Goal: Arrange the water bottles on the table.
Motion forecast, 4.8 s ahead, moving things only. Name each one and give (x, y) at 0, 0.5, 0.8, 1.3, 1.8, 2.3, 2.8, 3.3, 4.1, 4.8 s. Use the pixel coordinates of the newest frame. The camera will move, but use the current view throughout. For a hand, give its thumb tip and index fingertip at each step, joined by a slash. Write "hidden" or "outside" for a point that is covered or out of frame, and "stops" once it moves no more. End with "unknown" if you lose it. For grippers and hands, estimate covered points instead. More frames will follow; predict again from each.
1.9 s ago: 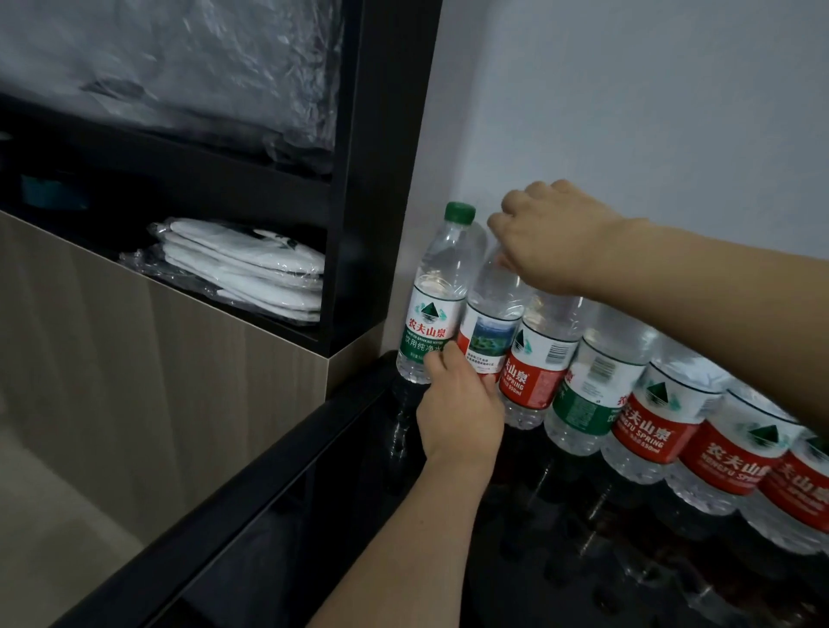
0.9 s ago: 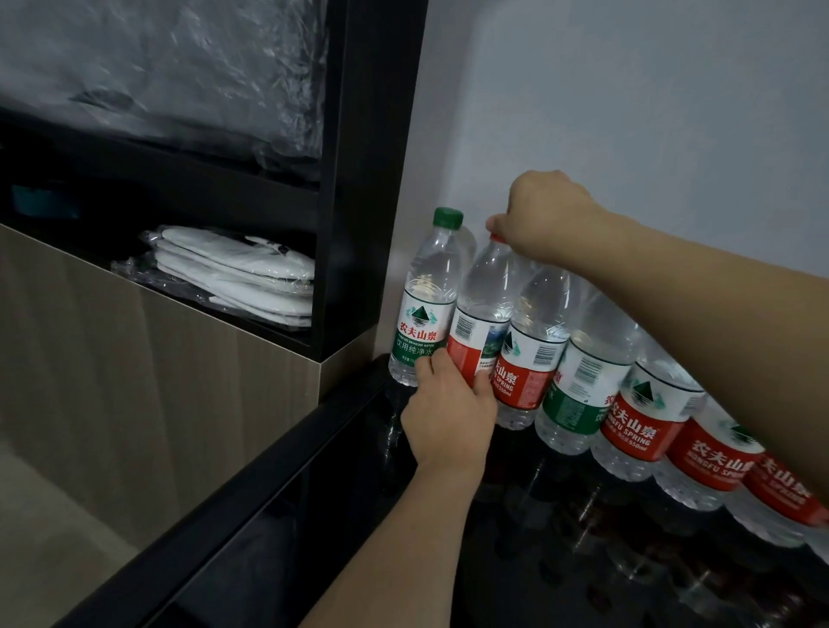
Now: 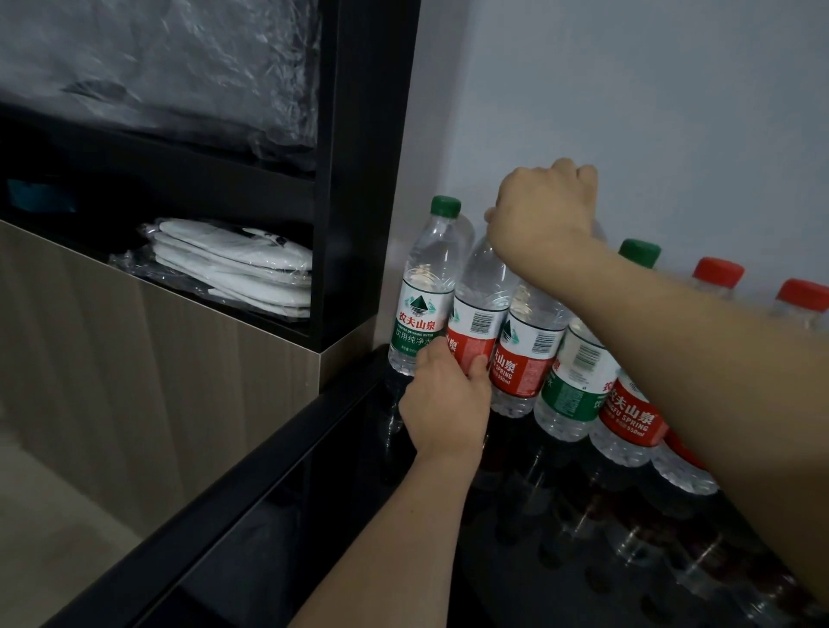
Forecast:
left hand: (482, 351)/(451, 343) (485, 356)/(450, 346) (482, 359)/(449, 342) (480, 364)/(449, 355) (475, 365)/(453, 353) (477, 364)/(453, 354) (476, 364)/(453, 352) (477, 365)/(453, 353) (535, 381)/(507, 359) (535, 382)/(504, 366)
right hand: (505, 204)/(512, 210) (503, 209)/(515, 215) (507, 213)/(513, 215) (500, 215)/(511, 218) (504, 210)/(500, 217) (504, 209)/(500, 211) (502, 208)/(501, 209) (501, 209)/(503, 210) (558, 197)/(589, 218) (542, 216)/(575, 225)

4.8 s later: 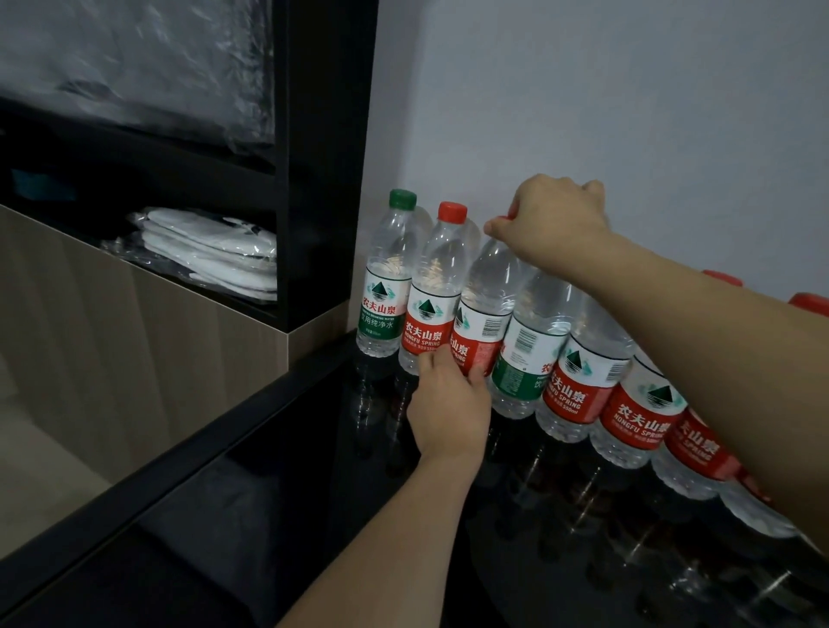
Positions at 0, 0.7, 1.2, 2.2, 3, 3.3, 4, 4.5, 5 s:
left hand: (478, 362)/(453, 348) (475, 359)/(452, 348) (475, 362)/(450, 350) (475, 364)/(453, 356) (475, 364)/(452, 356) (475, 364)/(451, 356) (528, 397)/(507, 385) stops
right hand: (486, 209)/(518, 218) (497, 209)/(509, 218) (492, 211)/(523, 216) (490, 211)/(516, 223) (492, 213)/(517, 231) (488, 212)/(519, 219) (565, 227)/(581, 246) (561, 226)/(577, 240) (558, 225)/(580, 241)

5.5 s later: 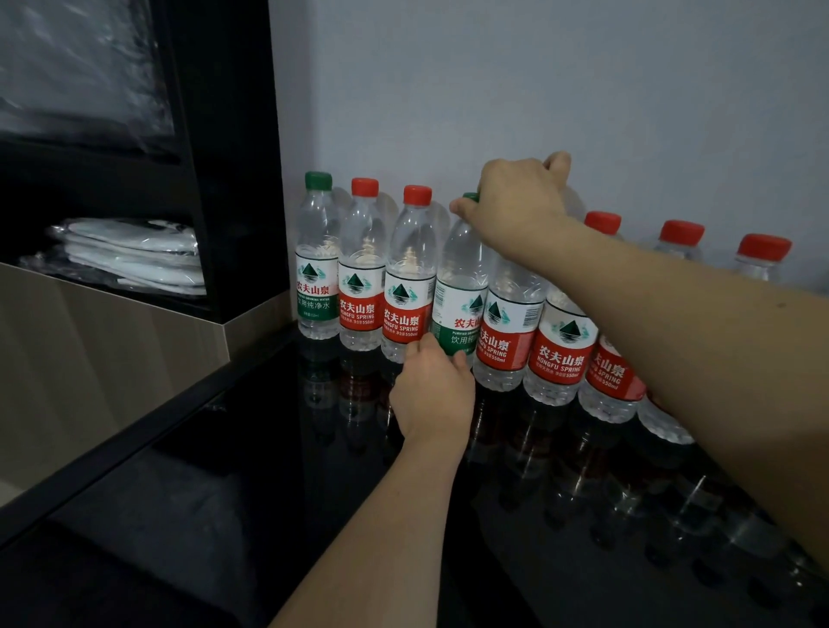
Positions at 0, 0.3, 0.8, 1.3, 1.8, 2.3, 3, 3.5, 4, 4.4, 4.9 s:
left hand: (459, 348)/(439, 344) (459, 347)/(436, 342) (456, 348)/(438, 341) (458, 349)/(440, 339) (456, 348)/(440, 342) (454, 350)/(440, 341) (508, 350)/(482, 343) (508, 359)/(487, 363) (507, 362)/(485, 367) (506, 360)/(483, 364) (576, 373)/(549, 367)
right hand: (458, 188)/(492, 205) (461, 192)/(481, 203) (475, 194)/(475, 199) (465, 192)/(479, 192) (463, 190)/(481, 194) (467, 191)/(478, 199) (528, 197)/(535, 214) (524, 193)/(550, 210) (530, 195)/(539, 206) (532, 184)/(546, 200) (591, 194)/(623, 218)

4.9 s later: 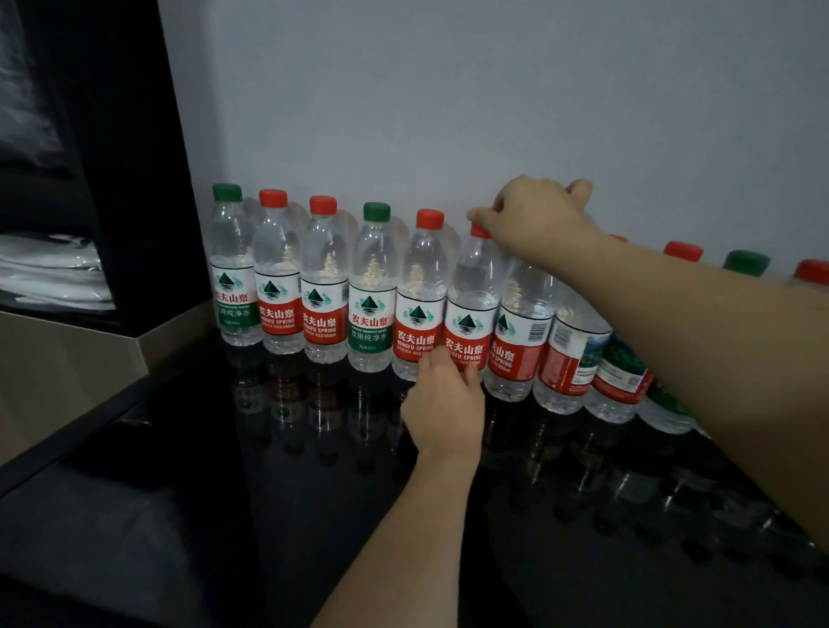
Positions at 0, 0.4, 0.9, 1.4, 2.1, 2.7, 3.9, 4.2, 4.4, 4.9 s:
red-capped water bottle: (576, 337) (576, 337) (576, 337) (576, 337) (576, 337) (576, 337) (597, 328) stops
left hand: (472, 360)/(452, 357) (470, 359)/(448, 359) (511, 371)/(494, 372) (517, 378)/(492, 382) (517, 379)/(493, 380) (524, 377)/(496, 377) (573, 382)/(552, 384) stops
right hand: (473, 203)/(503, 223) (470, 211)/(496, 225) (528, 219)/(553, 232) (530, 224)/(532, 226) (530, 223)/(543, 220) (560, 213)/(572, 215) (598, 228)/(617, 223) (596, 230)/(619, 227) (604, 227)/(613, 221) (602, 225)/(608, 228)

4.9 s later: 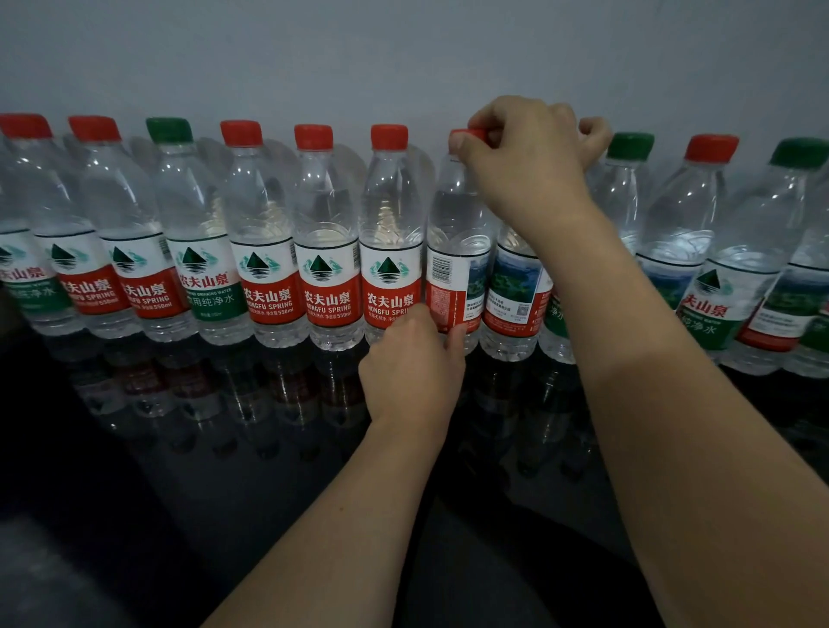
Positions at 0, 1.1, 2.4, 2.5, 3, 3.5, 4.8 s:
red-capped water bottle: (519, 274) (519, 274) (519, 274) (519, 274) (519, 274) (519, 274) (589, 252)
left hand: (461, 321)/(432, 324) (458, 319)/(432, 324) (458, 319)/(428, 326) (458, 319)/(428, 326) (454, 317)/(428, 327) (454, 319)/(427, 328) (525, 319)/(489, 322)
right hand: (455, 113)/(470, 121) (444, 132)/(502, 143) (451, 131)/(481, 136) (449, 131)/(483, 134) (444, 135)/(486, 138) (447, 135)/(485, 136) (550, 132)/(563, 148)

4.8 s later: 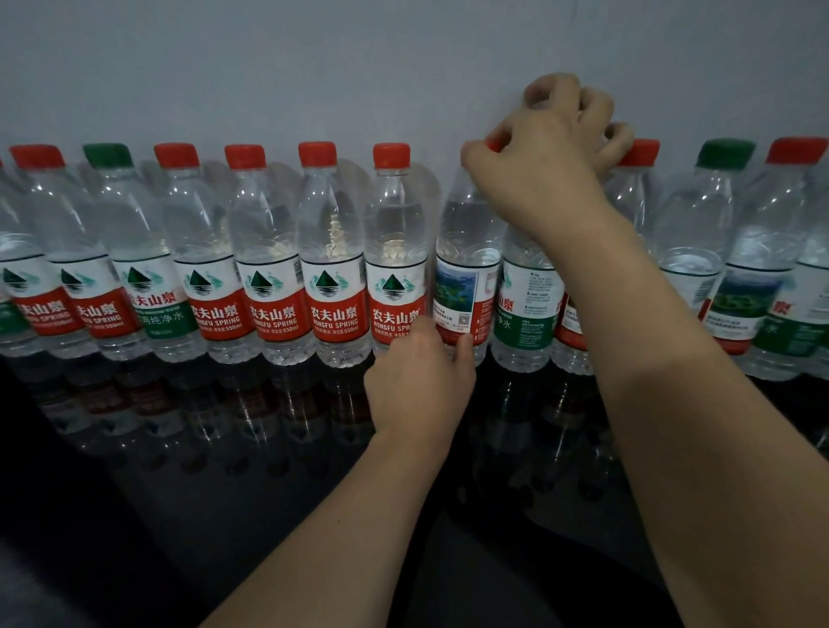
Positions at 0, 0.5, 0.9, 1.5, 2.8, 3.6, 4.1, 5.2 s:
right hand: (473, 143)/(495, 157) (465, 143)/(497, 157) (456, 140)/(503, 155) (448, 146)/(504, 155) (443, 155)/(491, 166) (457, 138)/(479, 136) (452, 149)/(478, 152) (454, 140)/(477, 149)

